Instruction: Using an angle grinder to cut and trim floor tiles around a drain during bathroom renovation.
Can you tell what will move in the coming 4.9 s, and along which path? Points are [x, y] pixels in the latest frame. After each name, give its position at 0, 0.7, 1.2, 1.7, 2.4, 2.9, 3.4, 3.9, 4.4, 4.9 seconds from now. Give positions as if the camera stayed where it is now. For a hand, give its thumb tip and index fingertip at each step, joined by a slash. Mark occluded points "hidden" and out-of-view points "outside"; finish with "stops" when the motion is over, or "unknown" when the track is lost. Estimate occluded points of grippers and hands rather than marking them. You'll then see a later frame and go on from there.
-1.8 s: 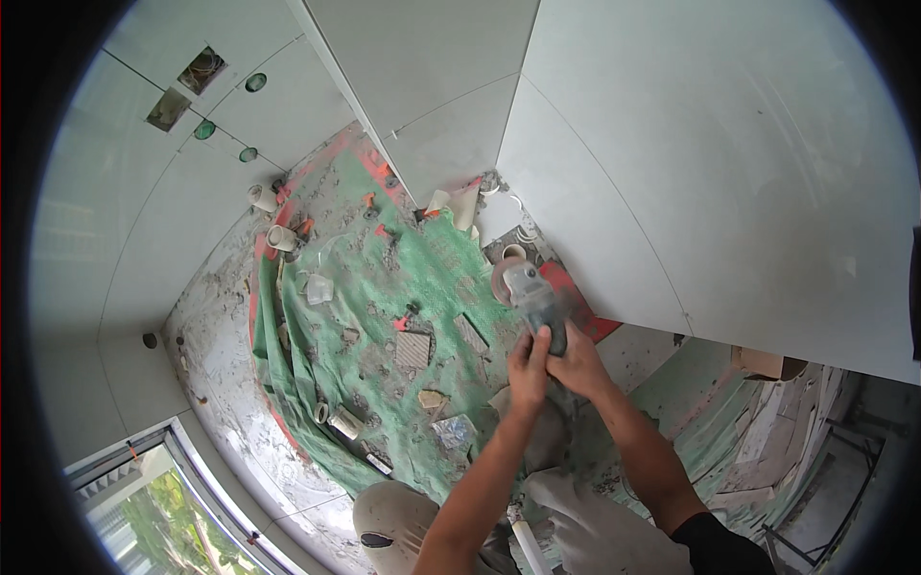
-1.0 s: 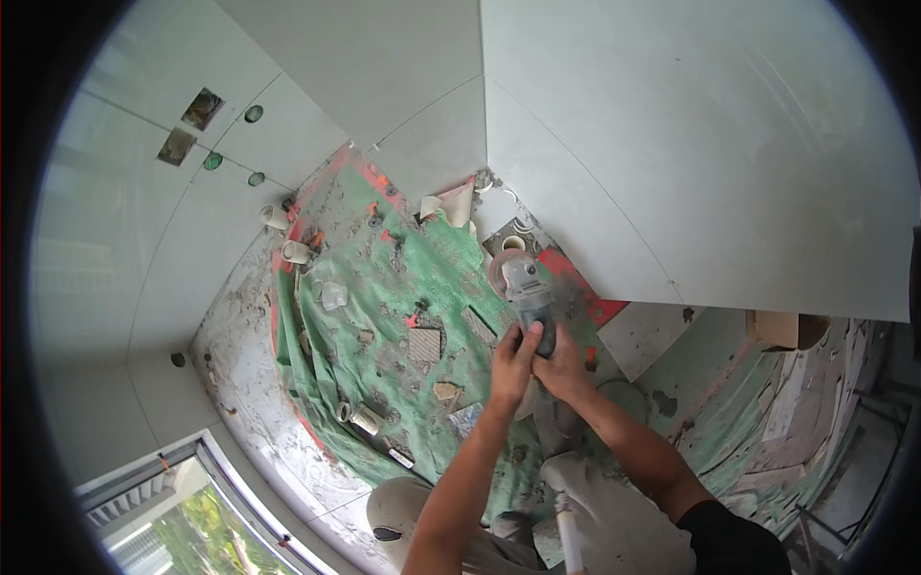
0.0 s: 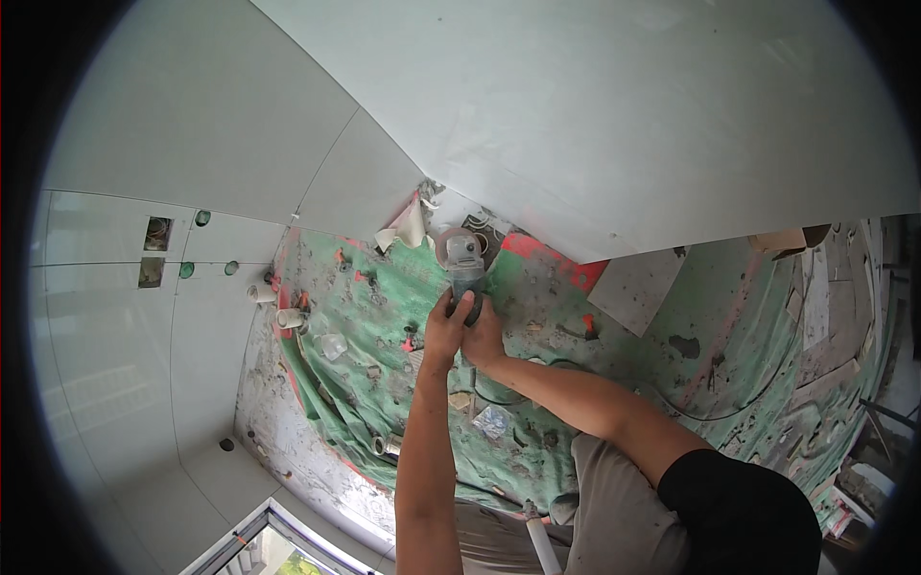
angle grinder: [463, 269] [468, 268] [473, 266] [456, 285] [456, 333] [459, 362] [543, 398] [676, 341] [726, 280] [722, 281]
left hand: [470, 292]/[464, 290] [473, 289]/[470, 288] [476, 288]/[474, 287] [475, 317]/[469, 305] [558, 415]/[497, 381] [504, 404]/[489, 390] [571, 406]/[571, 398] [624, 419]/[619, 405] [600, 415]/[591, 400] [506, 313]/[497, 301]
right hand: [452, 310]/[469, 301] [455, 309]/[470, 297] [457, 307]/[473, 297] [466, 334]/[479, 303] [489, 387]/[492, 341] [506, 399]/[502, 356] [586, 428]/[582, 390] [664, 386]/[682, 359] [703, 307]/[729, 303] [703, 310]/[726, 303]

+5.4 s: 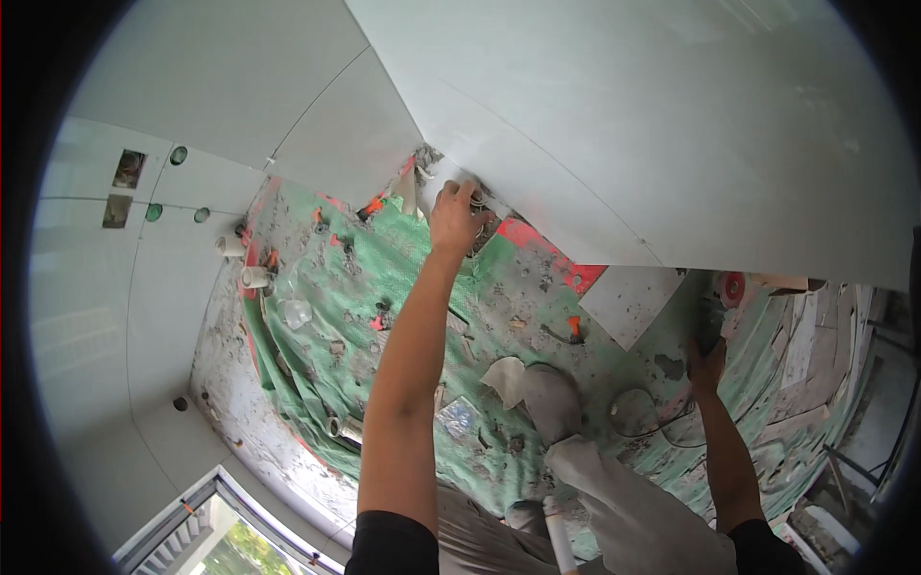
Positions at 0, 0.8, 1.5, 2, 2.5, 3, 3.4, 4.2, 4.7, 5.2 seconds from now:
left hand: [488, 216]/[477, 194] [485, 250]/[476, 209] [486, 247]/[464, 205] [466, 246]/[463, 217] [474, 252]/[466, 242] [464, 286]/[463, 281] [419, 403]/[417, 397] [478, 236]/[476, 232] [468, 320]/[467, 315] [483, 235]/[475, 236]

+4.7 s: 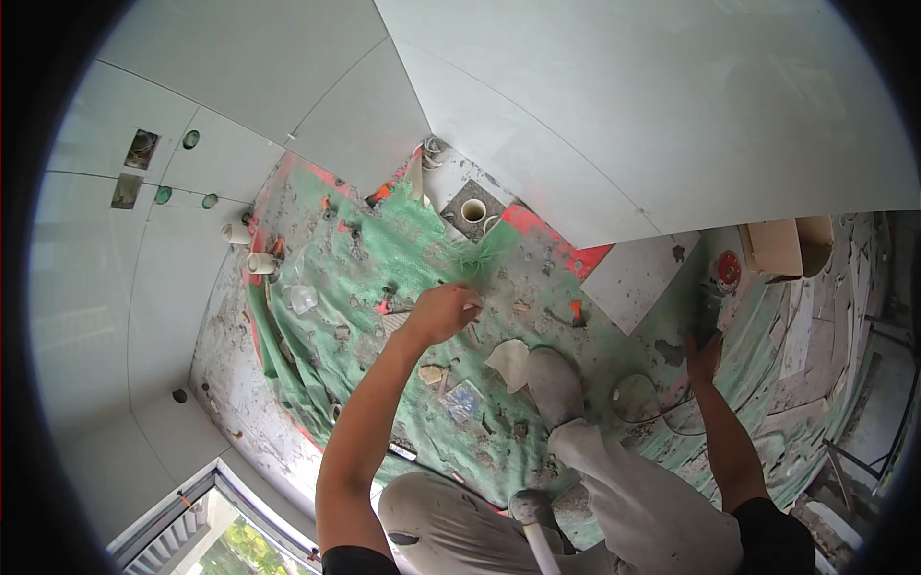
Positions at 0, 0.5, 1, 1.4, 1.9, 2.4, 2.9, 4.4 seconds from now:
curved white pipe offcut: [491, 221] [480, 220] [453, 251] hidden hidden hidden hidden hidden
left hand: [474, 300]/[473, 295] [489, 218]/[481, 220] [459, 254]/[455, 256] [423, 205]/[420, 202] [437, 187]/[435, 192] [424, 199]/[422, 199] [454, 242]/[452, 210] [487, 242]/[476, 220]
right hand: [688, 329]/[712, 324] [691, 331]/[713, 325] [689, 330]/[711, 325] [671, 333]/[694, 331] [684, 331]/[708, 330] [681, 332]/[705, 330] [684, 332]/[707, 330] [682, 329]/[708, 323]

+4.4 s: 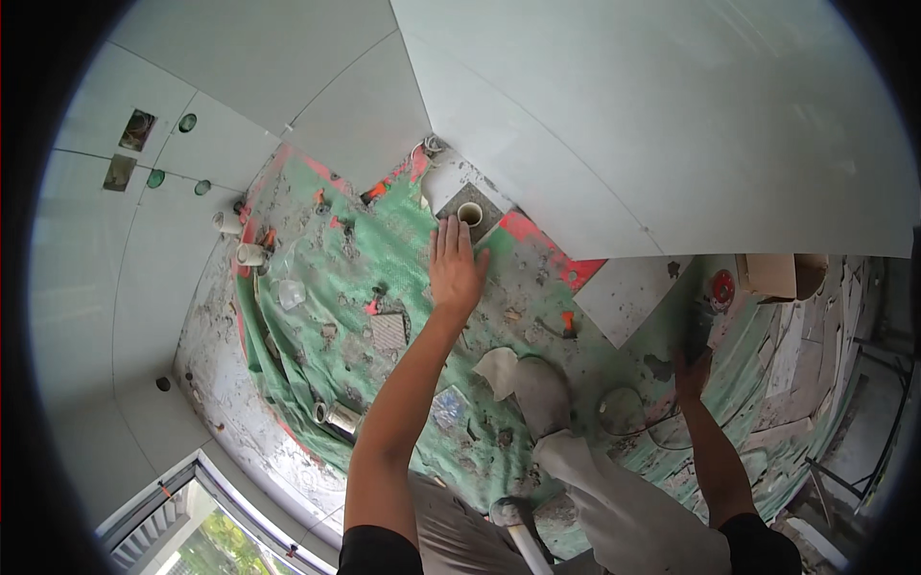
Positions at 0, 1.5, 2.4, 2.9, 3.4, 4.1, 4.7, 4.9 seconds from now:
cigarette: hidden hidden hidden [543, 450] hidden hidden [382, 417] [362, 424]
left hand: [490, 250]/[480, 227] [527, 229]/[514, 199] [553, 335]/[543, 333] [545, 472]/[544, 382] [409, 427]/[384, 396] [413, 406]/[388, 381] [403, 432]/[394, 410] [392, 434]/[370, 411]
right hand: [675, 349]/[700, 344] [679, 348]/[701, 345] [673, 353]/[699, 351] [675, 348]/[703, 344] [863, 305]/[888, 295] outside/[717, 553] outside/[716, 541] [700, 561]/[716, 517]

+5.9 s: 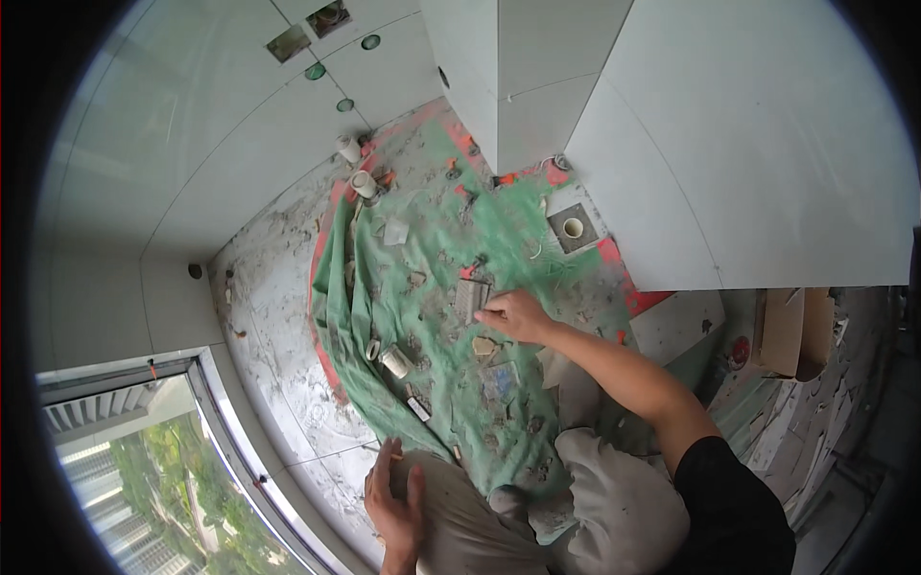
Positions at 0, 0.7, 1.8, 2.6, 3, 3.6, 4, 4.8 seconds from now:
narrow gray tile strip: [463, 299] [454, 301] [454, 301] [454, 301] [454, 301] [455, 302] [449, 326] [449, 326]
orange and black tile leveler: [505, 180] [429, 226] [428, 235] stops
cigarette: [386, 453] [377, 451] [417, 441] [379, 461] [377, 463] [383, 446] [398, 428] [425, 417]
green protective sheet: [443, 287] [443, 287] [460, 274] [453, 289] [452, 291] [450, 290] [450, 290] [458, 282]
left hand: [418, 470]/[387, 443] [416, 465]/[382, 439] [452, 459]/[411, 432] [424, 469]/[382, 447] [424, 472]/[379, 451] [421, 459]/[385, 437] [432, 445]/[401, 418] [452, 436]/[424, 405]
right hand: [481, 308]/[488, 302] [467, 244]/[465, 221] [489, 164]/[491, 158] [493, 173]/[496, 174] [491, 173]/[493, 174] [452, 311]/[458, 272] [556, 269]/[570, 240] [581, 255]/[595, 235]

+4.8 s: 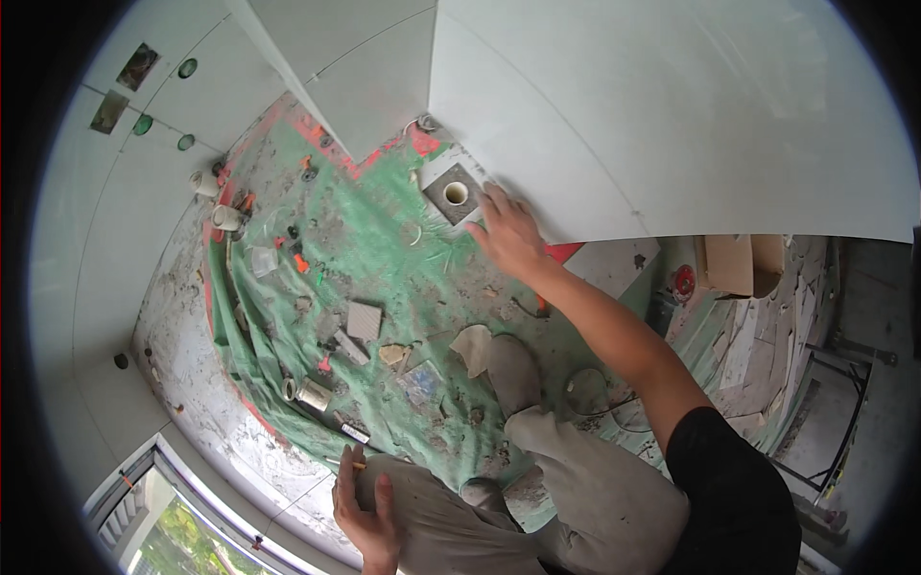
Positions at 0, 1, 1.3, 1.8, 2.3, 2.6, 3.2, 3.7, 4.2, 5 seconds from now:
cigarette: [350, 463] hidden hidden hidden [326, 490] [334, 490] [338, 480] [354, 478] [345, 475] hidden
left hand: [383, 475]/[346, 450] [375, 494]/[345, 468] [375, 492]/[344, 467] [368, 497]/[338, 473] [365, 500]/[327, 477] [371, 499]/[333, 477] [367, 488]/[330, 467] [365, 487]/[348, 464] [363, 484]/[337, 461] [452, 552]/[439, 527]
right hand: [468, 231]/[478, 203] [467, 231]/[478, 203] [467, 228]/[478, 207] [466, 230]/[474, 206] [472, 228]/[480, 209] [488, 244]/[498, 227] [474, 241]/[480, 230] [485, 402]/[501, 398] [479, 396]/[492, 394] [615, 461]/[614, 450]

